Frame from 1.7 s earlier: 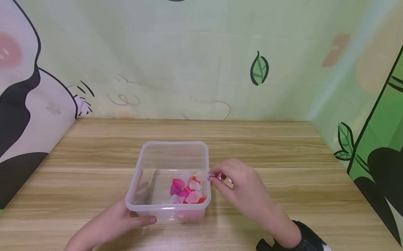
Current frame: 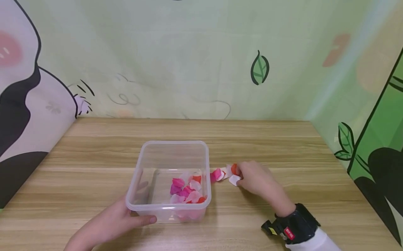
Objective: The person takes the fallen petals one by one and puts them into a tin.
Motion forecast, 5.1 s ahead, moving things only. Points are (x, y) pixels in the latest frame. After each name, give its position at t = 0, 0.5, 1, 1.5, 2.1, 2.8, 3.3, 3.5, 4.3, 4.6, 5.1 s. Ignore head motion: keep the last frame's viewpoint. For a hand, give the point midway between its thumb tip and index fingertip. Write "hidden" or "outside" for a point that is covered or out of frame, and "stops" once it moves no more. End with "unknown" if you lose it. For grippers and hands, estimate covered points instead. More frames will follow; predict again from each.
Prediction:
white petal: (234, 180) (234, 178) (228, 170) (215, 163) (203, 181) (187, 184) stops
white petal: hidden hidden hidden hidden hidden hidden (251, 183) (252, 182) (241, 173) (232, 160) (216, 167)
right hand: (233, 176) (232, 173) (226, 165) (216, 161) (204, 172) (229, 163) (245, 172) (246, 173) (241, 168) (232, 158) (218, 164)

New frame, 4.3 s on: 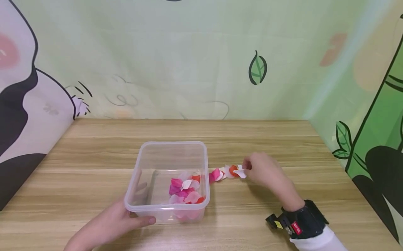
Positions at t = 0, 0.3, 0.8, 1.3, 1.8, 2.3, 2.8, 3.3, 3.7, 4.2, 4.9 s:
white petal: (240, 173) (231, 160) (215, 167) (199, 182) (191, 189) stops
small white petal: (241, 167) (241, 167) (241, 167) (241, 167) (241, 167) (241, 167) (242, 169) (241, 170) (241, 167) (232, 155) (204, 173)
right hand: (239, 168) (231, 158) (217, 164) (204, 176) (222, 158) (238, 160) (239, 166) (239, 168) (240, 163) (232, 155) (207, 171)

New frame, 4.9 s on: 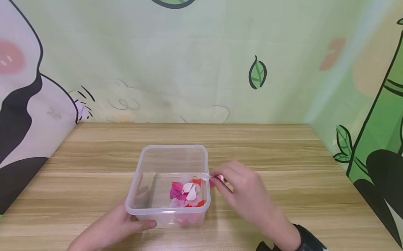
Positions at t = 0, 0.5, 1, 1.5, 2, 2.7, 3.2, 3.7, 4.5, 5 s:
small white petal: (205, 176) (196, 188) (196, 188) (196, 188) (196, 188) (196, 188) (196, 188) (196, 188) (196, 188) hidden
red-orange petal: (235, 176) (235, 176) (235, 176) (235, 176) (234, 181) (235, 174) (225, 166) (207, 173) (199, 203) (199, 203)
right hand: (208, 174) (204, 175) (226, 158) (229, 170) (231, 173) (231, 170) (225, 165) (210, 173) (214, 163) (226, 162)

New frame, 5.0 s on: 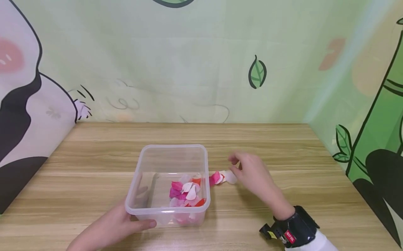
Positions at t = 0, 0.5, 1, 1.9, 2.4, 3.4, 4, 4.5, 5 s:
translucent pale pink petal: (231, 176) (231, 177) (229, 178) (225, 166) (208, 172) hidden hidden hidden hidden
right hand: (225, 161) (226, 175) (227, 177) (223, 166) (212, 172) (218, 163) (227, 170) (227, 178) (228, 176)

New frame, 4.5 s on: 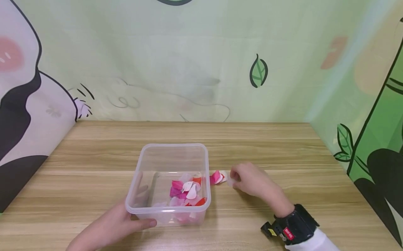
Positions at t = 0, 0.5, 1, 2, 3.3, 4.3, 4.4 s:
translucent pale pink petal: (232, 181) (232, 180) (226, 168) (203, 179) hidden hidden hidden
right hand: (228, 178) (229, 176) (224, 166) (203, 178) (216, 169) (216, 171) (217, 172)

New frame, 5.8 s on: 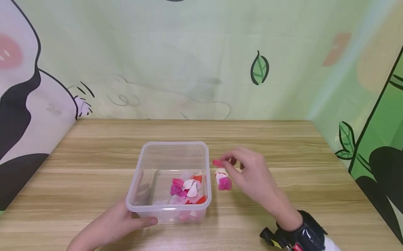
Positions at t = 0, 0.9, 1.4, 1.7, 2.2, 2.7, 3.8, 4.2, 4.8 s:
bright pink petal: (218, 163) (188, 202) stops
magenta petal: (225, 184) (225, 184) (225, 184) (224, 184) (223, 180) (218, 163) (181, 200) stops
right hand: (216, 160) (207, 168) (222, 170) (224, 175) (223, 172) (221, 158) (211, 164) (220, 165) (220, 172)

